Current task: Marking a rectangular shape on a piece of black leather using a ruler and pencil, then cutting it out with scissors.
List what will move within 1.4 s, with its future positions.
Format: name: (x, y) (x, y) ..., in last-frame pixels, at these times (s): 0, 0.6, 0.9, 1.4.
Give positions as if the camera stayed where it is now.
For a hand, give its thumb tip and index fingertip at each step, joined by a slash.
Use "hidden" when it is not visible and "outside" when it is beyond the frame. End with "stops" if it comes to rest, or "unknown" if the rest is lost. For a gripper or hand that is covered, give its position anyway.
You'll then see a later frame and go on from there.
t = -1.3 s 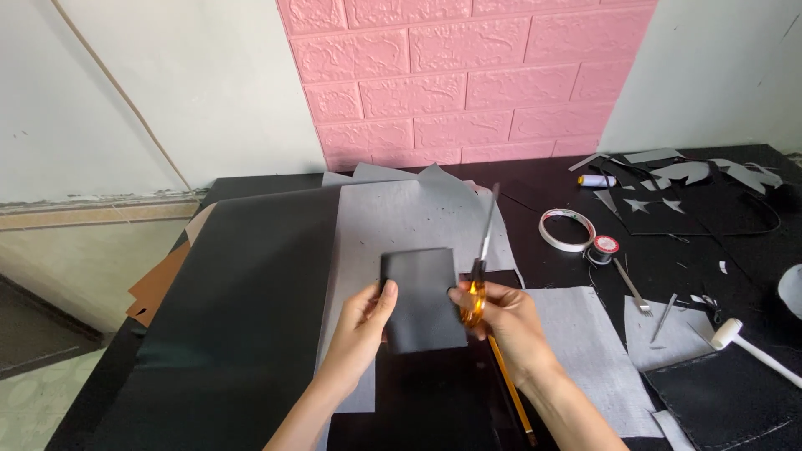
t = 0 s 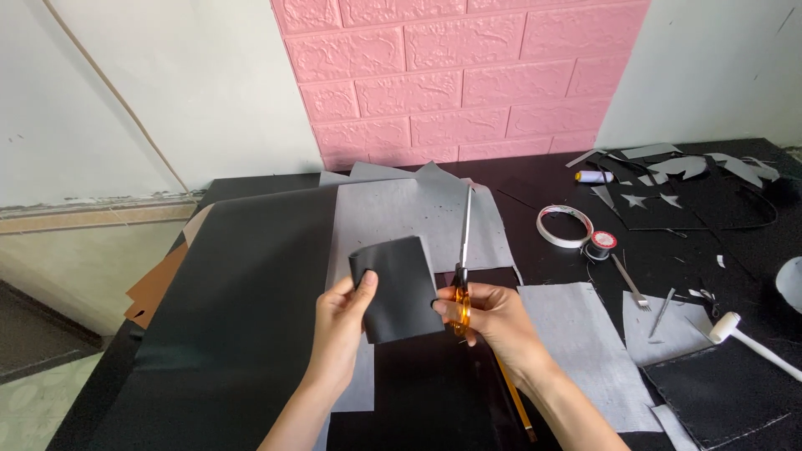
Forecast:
left hand: (375, 274)/(357, 308) (362, 270)/(365, 297) (357, 266)/(349, 307) (368, 271)/(332, 312)

